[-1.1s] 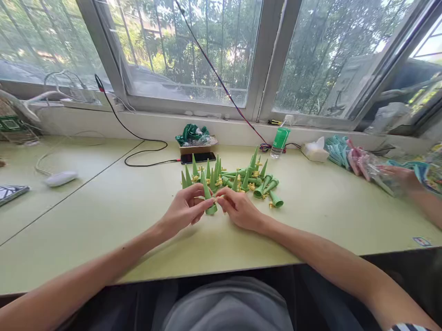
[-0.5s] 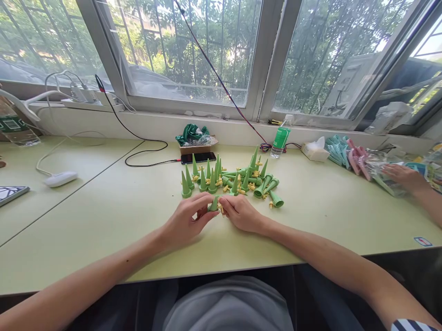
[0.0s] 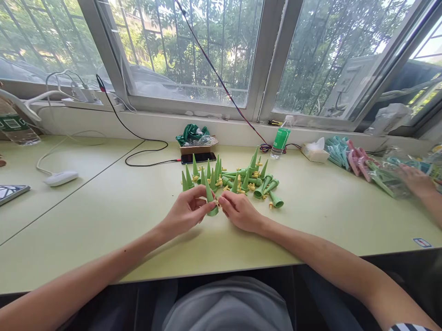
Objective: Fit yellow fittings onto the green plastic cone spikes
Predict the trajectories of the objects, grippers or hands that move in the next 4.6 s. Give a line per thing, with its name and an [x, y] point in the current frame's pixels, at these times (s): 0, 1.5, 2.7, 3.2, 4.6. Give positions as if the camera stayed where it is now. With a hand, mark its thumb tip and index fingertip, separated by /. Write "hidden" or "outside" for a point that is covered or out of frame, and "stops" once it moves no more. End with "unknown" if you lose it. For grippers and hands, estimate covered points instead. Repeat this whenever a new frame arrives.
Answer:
left hand: [217, 203]/[215, 202] [218, 215]/[218, 215] [217, 206]/[214, 202] [214, 212]/[219, 209] [220, 213]/[215, 217]
right hand: [219, 199]/[225, 210] [219, 197]/[235, 211] [220, 198]/[224, 210] [218, 197]/[227, 214] [218, 196]/[231, 215]

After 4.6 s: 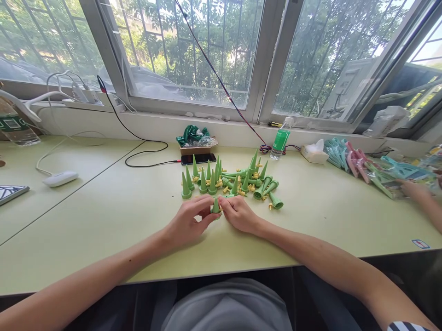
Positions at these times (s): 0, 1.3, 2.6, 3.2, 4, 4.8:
small yellow fitting: [221, 209] [217, 204] [216, 201] hidden hidden [218, 203]
left hand: [220, 214]/[215, 218] [216, 203]/[214, 205] [216, 201]/[214, 203] [220, 211]/[211, 211] [221, 212]/[216, 210] [221, 209]/[215, 208]

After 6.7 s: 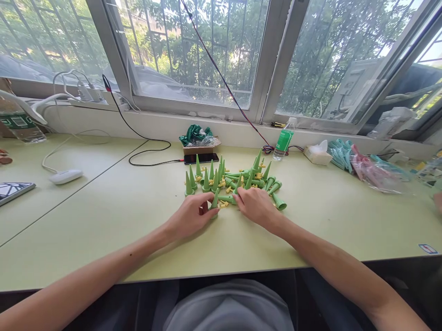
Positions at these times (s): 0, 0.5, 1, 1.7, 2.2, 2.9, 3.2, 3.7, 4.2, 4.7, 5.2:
green plastic cone spike: [215, 202] [214, 201] [212, 200] [203, 190] [214, 203] [211, 198] stops
left hand: [218, 208]/[213, 210] [217, 209]/[214, 209] [217, 207]/[213, 208] [213, 194]/[209, 194] [219, 207]/[215, 209] [215, 204]/[213, 205] [215, 203]/[211, 206] [216, 204]/[214, 205] stops
right hand: [236, 195]/[242, 201] [240, 192]/[244, 199] [235, 199]/[241, 204] [226, 211]/[229, 214] [231, 199]/[233, 205] [229, 204]/[230, 207] [228, 204]/[228, 208] [226, 203]/[229, 208] [225, 203]/[223, 205] [224, 201]/[223, 203] [223, 203]/[221, 201]

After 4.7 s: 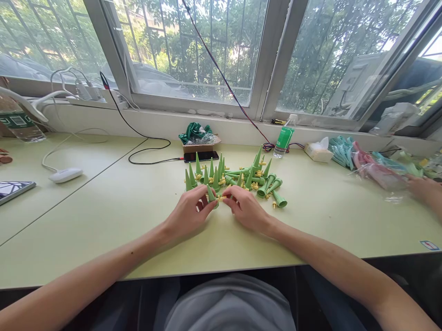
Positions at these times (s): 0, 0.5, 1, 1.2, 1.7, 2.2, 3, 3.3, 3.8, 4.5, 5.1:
right hand: [224, 199]/[222, 201] [222, 200]/[221, 198] [222, 199]/[226, 208] [221, 202]/[220, 200] [222, 200]/[222, 204] [221, 203]/[221, 203] [221, 203]/[223, 206] [219, 204]/[220, 202] [221, 202]/[224, 208] [220, 203]/[222, 207] [219, 206]/[220, 204]

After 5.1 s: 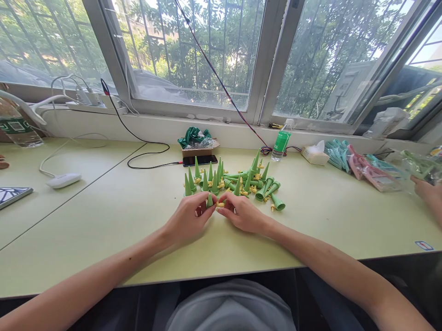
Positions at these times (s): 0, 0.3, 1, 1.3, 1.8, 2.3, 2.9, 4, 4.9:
green plastic cone spike: [210, 200] [211, 202] [210, 202] [211, 202] [211, 203] [211, 206] [210, 208] stops
right hand: [219, 210]/[219, 207] [220, 207]/[223, 212] [219, 209]/[221, 208] [221, 207]/[225, 213] [221, 206]/[231, 216] [220, 206]/[223, 213] [221, 209]/[219, 212] [222, 209]/[219, 215] [221, 211]/[221, 217]

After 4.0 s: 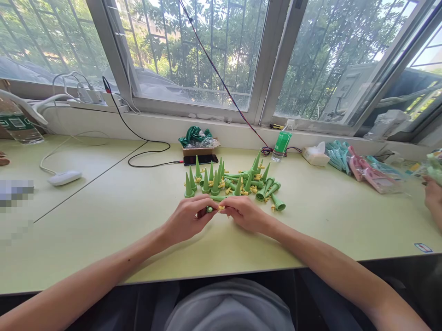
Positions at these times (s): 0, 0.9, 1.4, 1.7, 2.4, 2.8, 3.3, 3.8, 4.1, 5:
green plastic cone spike: [209, 210] [209, 210] [210, 209] [210, 210] [210, 206] [189, 175] [174, 162] [186, 164] [203, 160] [206, 166]
small yellow fitting: [221, 209] [221, 209] [221, 209] [221, 209] [220, 206] [197, 174] [183, 158] [196, 159] [209, 158] [211, 168]
left hand: [216, 209]/[218, 212] [216, 210]/[219, 212] [215, 211]/[219, 213] [215, 211]/[219, 212] [215, 208]/[218, 209] [199, 182]/[198, 177] [182, 166]/[179, 159] [193, 167]/[190, 164] [208, 161]/[204, 161] [207, 171]/[206, 171]
right hand: [223, 209]/[220, 214] [222, 210]/[221, 217] [222, 210]/[224, 219] [221, 210]/[225, 219] [220, 207]/[223, 215] [222, 201]/[235, 213] [221, 203]/[231, 216] [219, 206]/[232, 218] [219, 208]/[233, 219] [218, 214]/[228, 223]

